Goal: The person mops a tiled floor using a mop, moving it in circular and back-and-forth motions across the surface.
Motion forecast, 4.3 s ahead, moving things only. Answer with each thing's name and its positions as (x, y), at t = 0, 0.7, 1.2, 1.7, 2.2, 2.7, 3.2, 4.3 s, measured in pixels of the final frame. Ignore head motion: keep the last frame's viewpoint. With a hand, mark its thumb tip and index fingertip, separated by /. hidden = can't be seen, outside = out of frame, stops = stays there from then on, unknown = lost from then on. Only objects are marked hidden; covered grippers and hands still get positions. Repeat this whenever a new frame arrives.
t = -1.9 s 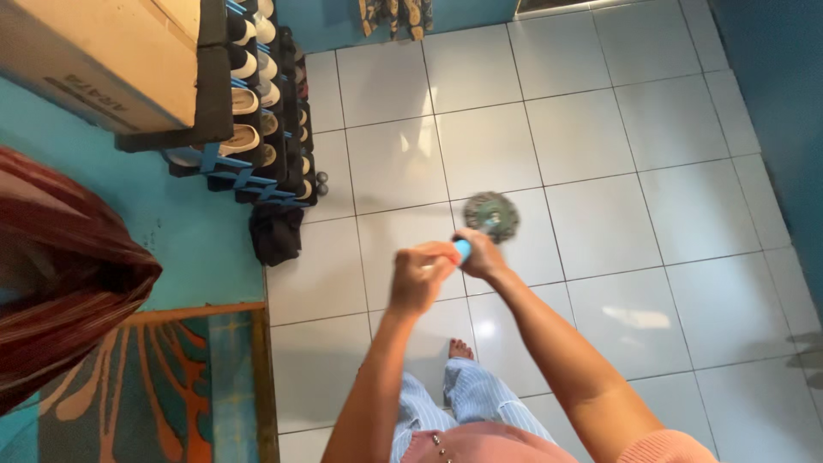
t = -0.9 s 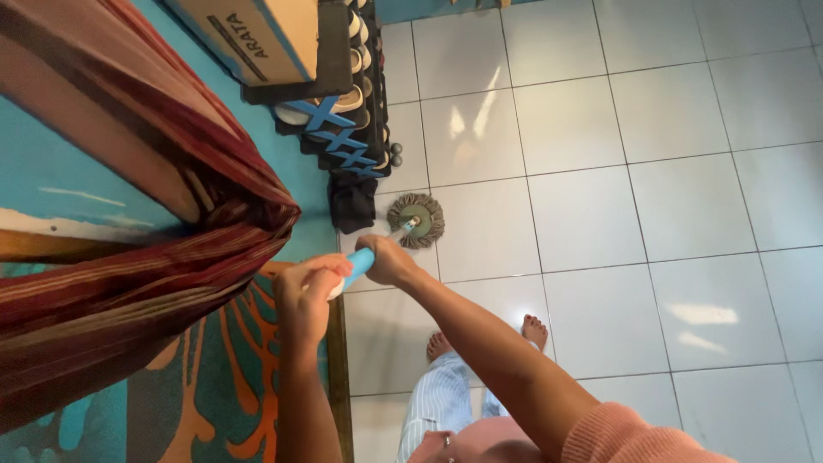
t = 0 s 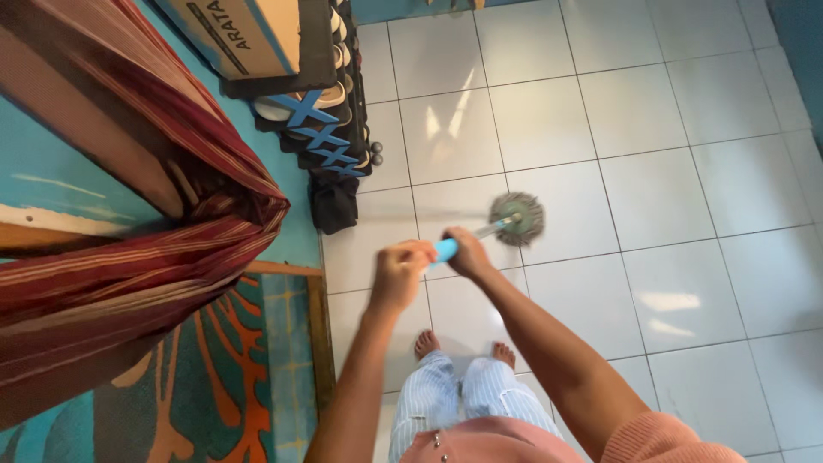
spin mop with blue handle: (482, 231) (500, 256) (582, 252) (451, 297) (502, 275) (359, 290) (284, 300) (308, 277)
left hand: (419, 255)/(432, 259) (429, 290)/(441, 288) (539, 292)/(549, 292) (410, 331)/(418, 330) (464, 318)/(473, 315) (278, 318)/(293, 320) (202, 338)/(225, 329) (228, 330)/(251, 326)
right hand: (444, 249)/(444, 241) (451, 274)/(451, 268) (539, 271)/(537, 265) (402, 309)/(402, 301) (473, 289)/(472, 277) (331, 296)/(333, 288) (279, 315)/(278, 299) (289, 299)/(290, 286)

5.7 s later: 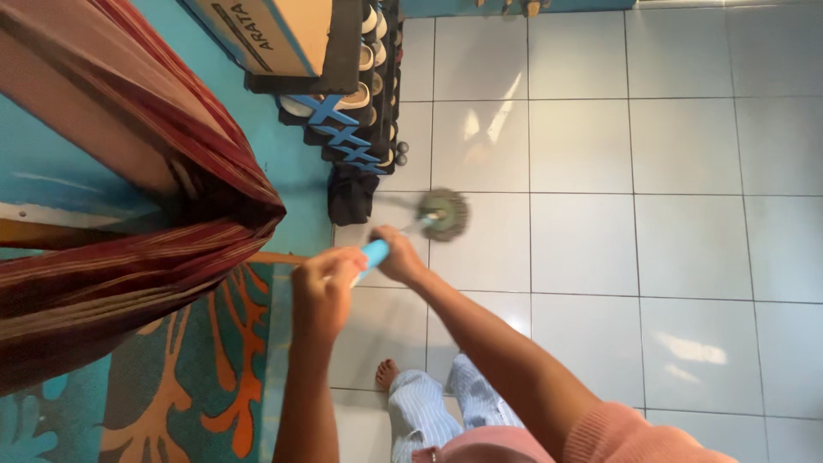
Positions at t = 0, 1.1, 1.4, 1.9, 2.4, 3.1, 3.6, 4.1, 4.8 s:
spin mop with blue handle: (409, 231) (509, 253) (390, 265) (325, 284) (457, 292) (329, 310) (457, 310) (559, 297) (482, 326)
left hand: (348, 264)/(362, 266) (438, 277)/(447, 281) (301, 290)/(319, 294) (223, 312)/(249, 303) (380, 320)/(393, 322) (179, 337)/(209, 332) (369, 342)/(386, 340) (507, 333)/(518, 335) (393, 356)/(410, 352)
right hand: (373, 252)/(373, 243) (471, 268)/(472, 261) (359, 276)/(358, 266) (305, 296)/(301, 286) (426, 307)/(435, 287) (292, 319)/(296, 306) (421, 320)/(426, 309) (522, 310)/(520, 299) (433, 321)/(429, 316)

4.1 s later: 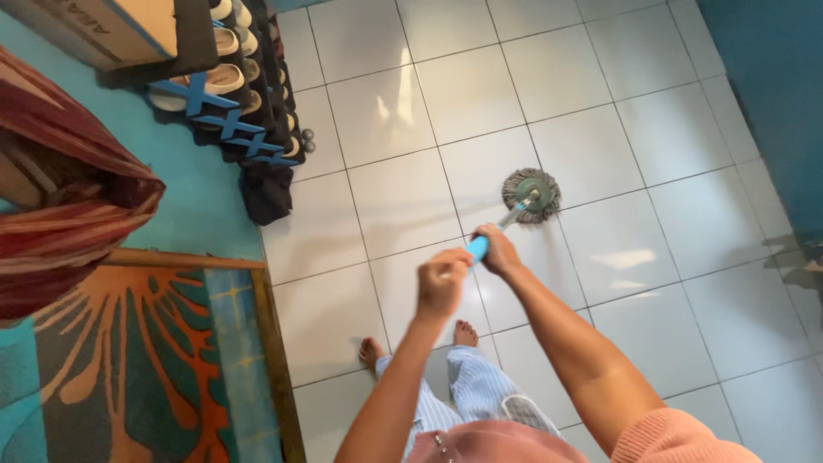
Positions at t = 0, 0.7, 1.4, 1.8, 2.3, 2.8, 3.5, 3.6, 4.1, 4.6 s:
spin mop with blue handle: (504, 223) (436, 263) (498, 236) (336, 283) (362, 272) (304, 272) (246, 308) (294, 299) (391, 280) (278, 343)
left hand: (459, 262)/(470, 262) (348, 301)/(365, 295) (448, 278)/(460, 278) (282, 329)/(295, 325) (307, 319)/(322, 313) (197, 329)/(218, 339) (153, 373)/(179, 364) (210, 356)/(233, 354) (312, 338)/(326, 344) (141, 425)/(178, 417)
right hand: (479, 249)/(475, 239) (394, 277)/(389, 273) (465, 257)/(465, 246) (320, 304)/(321, 289) (357, 280)/(357, 266) (296, 284)/(294, 276) (259, 322)/(257, 307) (300, 310)/(298, 294) (377, 290)/(374, 283) (253, 356)/(253, 347)

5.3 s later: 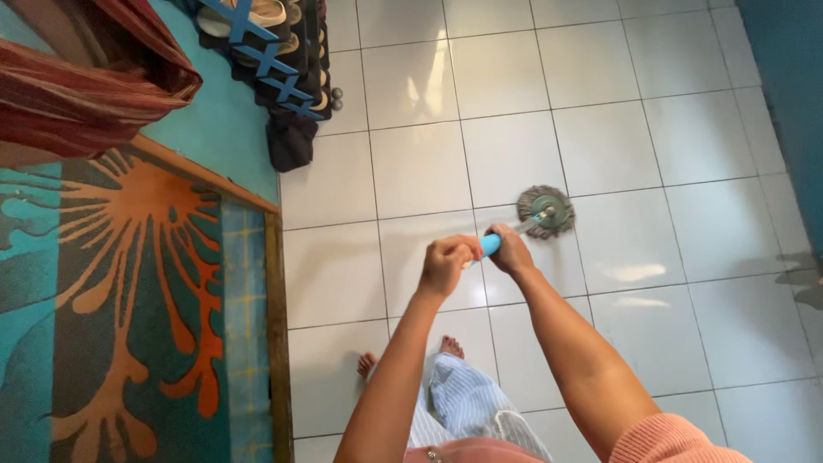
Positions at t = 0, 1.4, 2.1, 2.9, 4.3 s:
spin mop with blue handle: (518, 229) (441, 260) (327, 286) (525, 269) (484, 285)
left hand: (465, 253)/(476, 258) (363, 293)/(374, 298) (179, 307)/(203, 317) (466, 293)/(479, 301) (407, 305)/(420, 318)
right hand: (486, 247)/(488, 237) (416, 283)/(418, 266) (283, 301)/(290, 290) (486, 285)/(485, 272) (441, 295)/(443, 287)

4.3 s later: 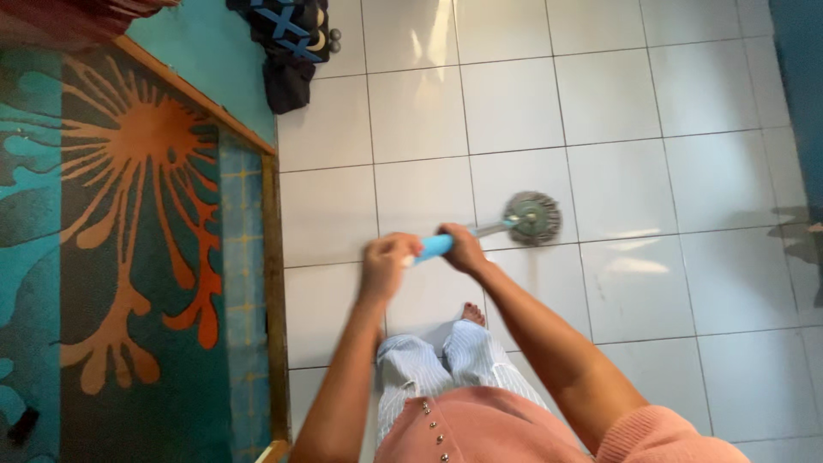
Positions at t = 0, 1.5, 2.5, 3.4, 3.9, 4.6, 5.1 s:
spin mop with blue handle: (480, 233) (272, 244) (477, 244) (388, 226) (508, 215) (386, 218) (502, 208)
left hand: (402, 243)/(414, 255) (146, 242)/(158, 258) (400, 270)/(414, 277) (273, 235)/(302, 249) (438, 259)/(453, 265) (274, 238)/(309, 239) (438, 256)/(451, 260)
right hand: (437, 247)/(440, 239) (236, 261)/(240, 250) (450, 262)/(449, 253) (349, 240)/(346, 232) (480, 239)/(477, 233) (350, 235)/(345, 228) (472, 234)/(472, 223)

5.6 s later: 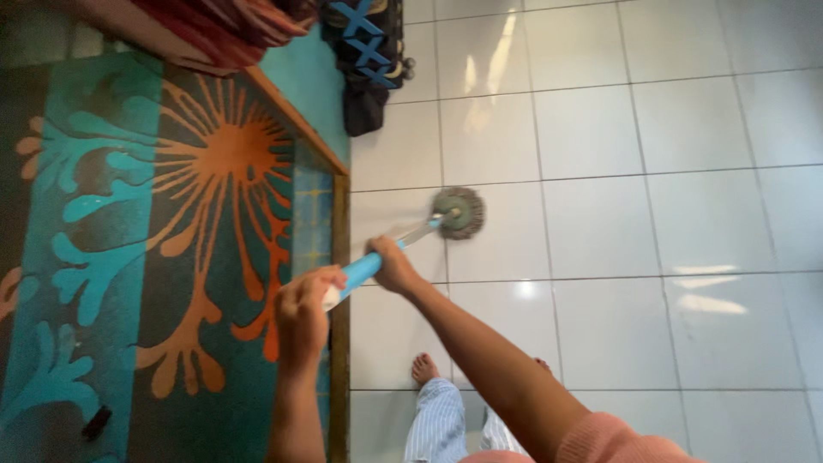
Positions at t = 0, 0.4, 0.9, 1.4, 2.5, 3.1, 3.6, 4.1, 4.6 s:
spin mop with blue handle: (405, 239) (344, 239) (500, 243) (360, 276) (413, 276) (272, 277) (426, 251) (324, 251) (346, 252)
left hand: (317, 277)/(344, 284) (249, 279)/(279, 280) (425, 281)/(442, 288) (277, 306)/(304, 312) (322, 290)/(341, 302) (129, 294)/(163, 309) (348, 270)/(366, 281) (205, 268)/(232, 280) (235, 280)/(262, 275)
right hand: (370, 263)/(370, 256) (323, 270)/(321, 258) (479, 266)/(477, 257) (335, 287)/(336, 280) (392, 282)/(390, 276) (247, 296)/(251, 288) (414, 265)/(414, 256) (306, 265)/(305, 256) (325, 275)/(324, 264)

